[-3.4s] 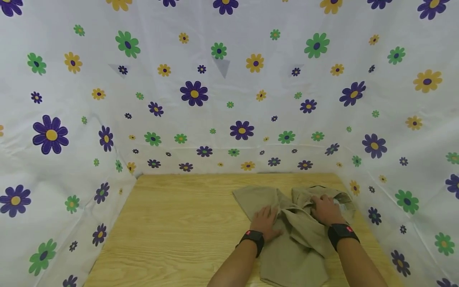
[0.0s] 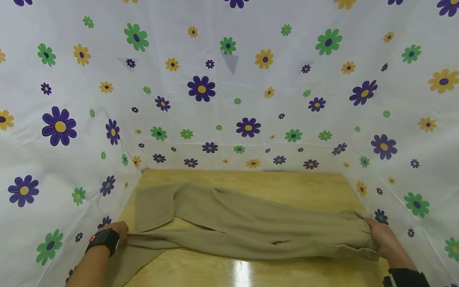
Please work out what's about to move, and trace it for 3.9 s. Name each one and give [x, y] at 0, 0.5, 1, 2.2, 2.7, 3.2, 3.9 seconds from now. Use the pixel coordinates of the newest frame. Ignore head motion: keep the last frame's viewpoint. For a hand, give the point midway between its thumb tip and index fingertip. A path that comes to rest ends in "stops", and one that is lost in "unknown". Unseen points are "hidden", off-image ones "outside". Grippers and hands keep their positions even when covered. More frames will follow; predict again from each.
khaki trousers: [255, 230] [253, 232] [253, 232] [257, 246] [255, 244] [250, 245] [251, 231]
left hand: [124, 234] [128, 226] [133, 232] [124, 239] [149, 213] [156, 211] [147, 206]

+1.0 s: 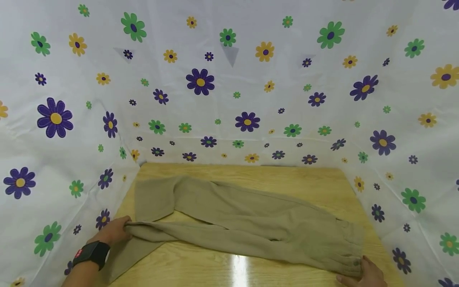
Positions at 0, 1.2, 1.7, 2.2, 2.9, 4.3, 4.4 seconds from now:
khaki trousers: [251, 226] [255, 240] [253, 238] [248, 239] [249, 226] [255, 218] [255, 217]
left hand: [131, 226] [123, 232] [148, 207] [155, 205] [145, 200] [162, 240] [163, 244]

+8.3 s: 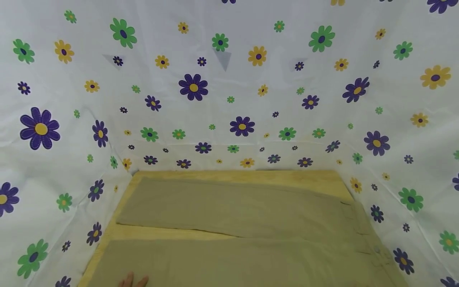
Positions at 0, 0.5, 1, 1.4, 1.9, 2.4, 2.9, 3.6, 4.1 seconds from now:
khaki trousers: [251, 235] [251, 231] [252, 227] [254, 217] [251, 214] stops

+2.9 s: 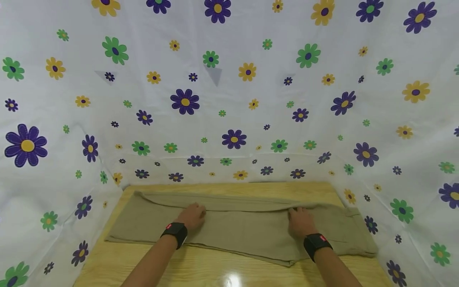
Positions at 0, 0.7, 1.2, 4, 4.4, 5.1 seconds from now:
khaki trousers: [245, 226] [245, 226] [245, 226] hidden [221, 222] [240, 221]
left hand: [201, 211] [194, 205] [192, 207] unknown
right hand: [281, 209] [302, 215] [338, 230] [226, 229] stops

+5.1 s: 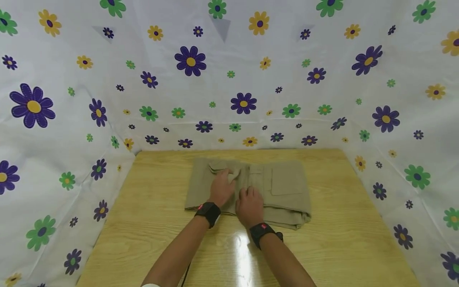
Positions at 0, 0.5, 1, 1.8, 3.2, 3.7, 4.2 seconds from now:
khaki trousers: [248, 190] [249, 189] [250, 189] [253, 191] [261, 194] [246, 189] hidden
left hand: [226, 174] [238, 181] [243, 183] [251, 185] [268, 194] [256, 210] unknown
right hand: [233, 194] [233, 193] [235, 196] [297, 183] [258, 163] [228, 174] unknown

